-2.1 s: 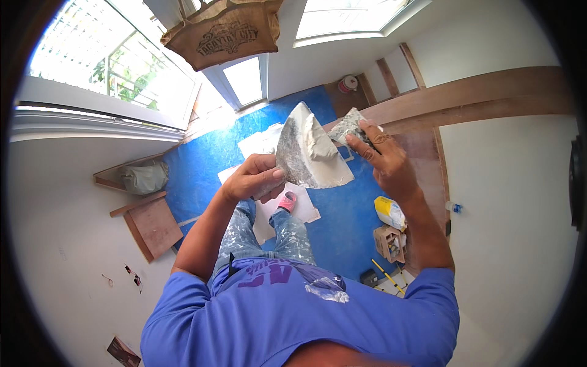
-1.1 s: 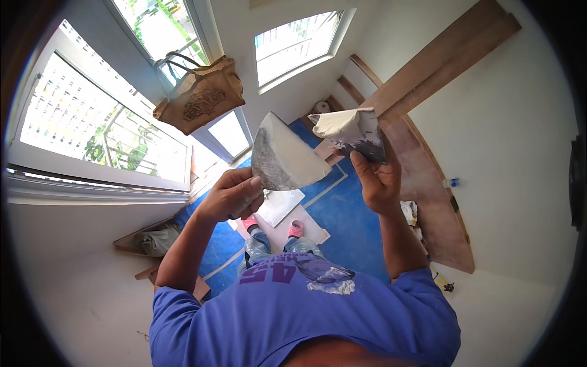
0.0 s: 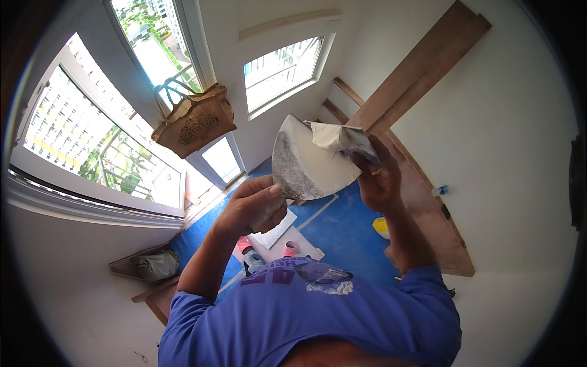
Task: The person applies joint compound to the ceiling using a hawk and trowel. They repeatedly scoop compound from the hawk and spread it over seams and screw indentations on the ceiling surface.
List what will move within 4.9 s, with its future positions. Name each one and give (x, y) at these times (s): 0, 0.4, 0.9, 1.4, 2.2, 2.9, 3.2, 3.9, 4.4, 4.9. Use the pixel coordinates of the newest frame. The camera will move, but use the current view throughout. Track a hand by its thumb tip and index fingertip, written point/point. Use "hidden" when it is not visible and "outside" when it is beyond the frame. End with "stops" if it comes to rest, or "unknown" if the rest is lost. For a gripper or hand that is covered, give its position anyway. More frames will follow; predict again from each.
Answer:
wide metal taping knife: (307, 163) (286, 147) (245, 100) (213, 123) (178, 143) (152, 171) (140, 185) (180, 141) (180, 141) (179, 150)
small rectangular metal scraper: (351, 143) (359, 131) (372, 117) hidden hidden hidden hidden hidden hidden hidden
left hand: (272, 183)/(281, 200) (265, 169)/(267, 190) (235, 141)/(245, 157) (205, 164)/(217, 165) (177, 183)/(181, 195) (156, 202)/(166, 206) (147, 214)/(159, 219) (180, 182)/(184, 186) (178, 184)/(182, 190) (185, 196)/(188, 189)
right hand: (354, 160)/(352, 131) (387, 148)/(363, 138) (396, 139)/(373, 116) unknown

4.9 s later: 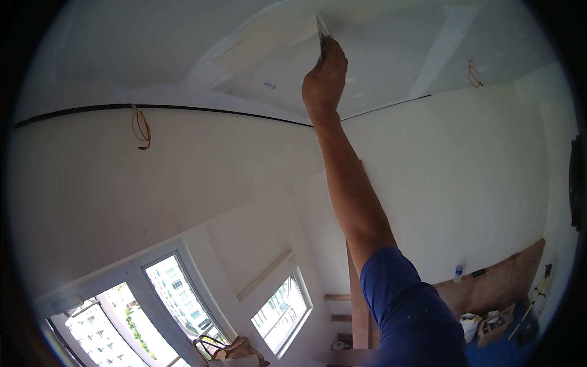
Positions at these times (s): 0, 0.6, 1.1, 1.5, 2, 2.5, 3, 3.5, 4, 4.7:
wide metal taping knife: (234, 363) outside outside (236, 363) outside outside (251, 333) (252, 337) outside outside
small rectangular metal scraper: (322, 33) (320, 24) (221, 84) (365, 33) (328, 26) (219, 85) (260, 294) (304, 309) (290, 324) (260, 337)
left hand: outside outside outside outside outside outside (240, 357)/(253, 360) (266, 359)/(263, 354) outside outside
right hand: (323, 57)/(333, 36) (312, 45)/(325, 22) (225, 105)/(224, 81) (357, 51)/(364, 36) (316, 47)/(331, 26) (219, 109)/(221, 85) (273, 297)/(259, 284) (313, 310)/(305, 306) (302, 331)/(292, 325) (280, 335)/(262, 340)

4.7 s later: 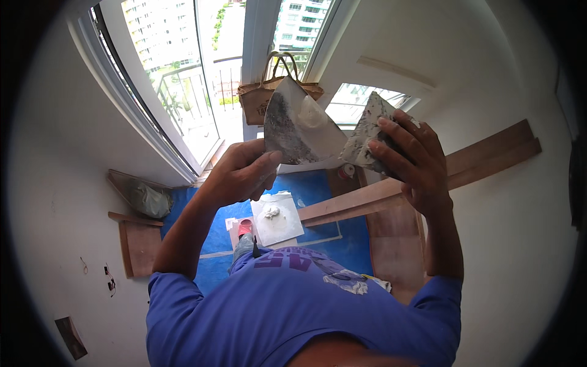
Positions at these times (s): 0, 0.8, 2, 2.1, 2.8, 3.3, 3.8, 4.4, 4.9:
wide metal taping knife: (295, 128) (300, 68) (293, 91) (293, 91) (256, 100) (219, 102) (274, 82) (279, 85) (279, 88)
left hand: (278, 153)/(277, 170) (280, 97)/(284, 110) (269, 120)/(271, 135) (267, 120)/(270, 133) (240, 124)/(246, 135) (211, 133)/(213, 143) (281, 115)/(284, 125) (301, 114)/(303, 125) (255, 119)/(259, 129)

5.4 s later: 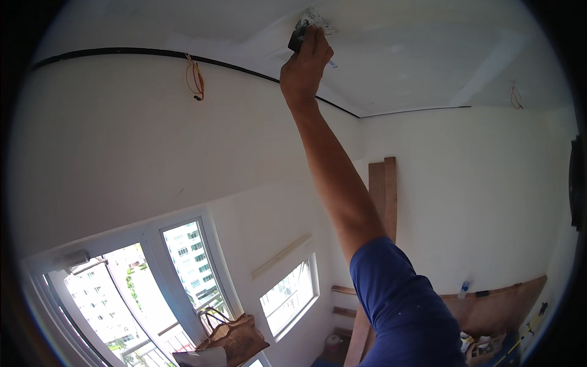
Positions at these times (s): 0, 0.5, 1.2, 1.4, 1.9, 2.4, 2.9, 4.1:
wide metal taping knife: (201, 359) (219, 348) (302, 312) (324, 318) (312, 338) (318, 331) (316, 344) (189, 298)
small rectangular metal scraper: (309, 28) (281, 95) (351, 303) (346, 320) (332, 314) (334, 325) (346, 310) (310, 219)
left hand: outside outside (303, 337)/(305, 341) (311, 340)/(312, 327) (297, 352)/(308, 354) (318, 350)/(310, 340) (301, 359)/(315, 361) (202, 326)/(200, 322)
right hand: (302, 55)/(313, 27) (291, 119)/(291, 100) (356, 312)/(350, 305) (354, 314)/(344, 312) (342, 318)/(332, 308) (350, 326)/(343, 323) (355, 319)/(346, 313) (325, 225)/(314, 218)

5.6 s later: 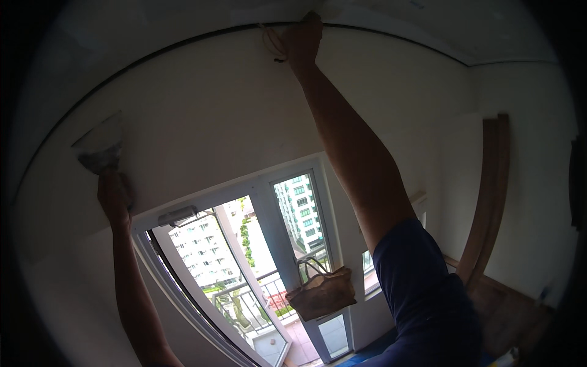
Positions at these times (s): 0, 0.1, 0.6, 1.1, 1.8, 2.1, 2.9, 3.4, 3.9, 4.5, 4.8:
wide metal taping knife: (101, 147) (101, 147) (97, 150) (98, 149) (306, 203) (317, 214) (307, 226) (96, 145) (122, 151) stops
small rectangular metal scraper: (310, 17) (298, 18) (336, 17) (276, 16) (359, 188) (352, 192) (360, 204) (350, 26) (321, 15) (228, 32) (319, 27)
left hand: (111, 174)/(113, 166) (111, 174)/(113, 167) (111, 176)/(110, 167) (112, 175)/(114, 168) (271, 236)/(283, 246) (290, 243)/(300, 252) (289, 252)/(287, 241) (109, 168)/(105, 163) (117, 171)/(114, 160) stops
right hand: (295, 24)/(304, 17) (283, 29)/(293, 16) (321, 28)/(332, 20) (253, 32)/(267, 18) (353, 187)/(336, 159) (366, 196)/(342, 181) (391, 209)/(369, 193) (340, 28)/(340, 24) (304, 20)/(307, 16) (215, 45)/(228, 34) (314, 37)/(310, 32)

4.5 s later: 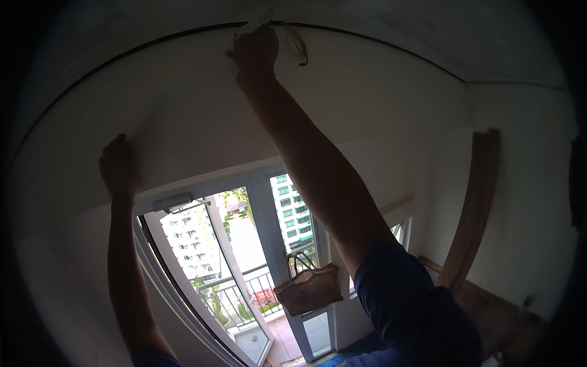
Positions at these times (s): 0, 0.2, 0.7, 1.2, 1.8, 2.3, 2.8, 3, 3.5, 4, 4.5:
wide metal taping knife: (133, 126) (132, 126) (132, 125) (132, 123) (132, 128) (133, 128) (130, 126) (131, 126) (132, 126) (220, 203) (349, 223)
small rectangular metal scraper: (255, 25) (339, 34) (347, 22) (360, 31) (280, 16) (255, 25) (367, 32) (354, 25) (257, 17) (326, 138) (374, 204)
left hand: (124, 146)/(121, 135) (124, 145)/(120, 136) (122, 147)/(118, 137) (121, 148)/(117, 137) (123, 146)/(120, 135) (124, 147)/(120, 136) (123, 147)/(119, 137) (120, 146)/(116, 138) (123, 146)/(118, 136) (203, 234)/(216, 244) (324, 245)/(331, 253)
right hand: (242, 35)/(254, 27) (333, 42)/(330, 37) (324, 22)/(330, 21) (343, 35)/(352, 34) (267, 19)/(290, 10) (238, 37)/(248, 29) (346, 41)/(352, 42) (336, 27)/(340, 25) (242, 23)/(258, 13) (329, 159)/(326, 131) (396, 212)/(374, 198)

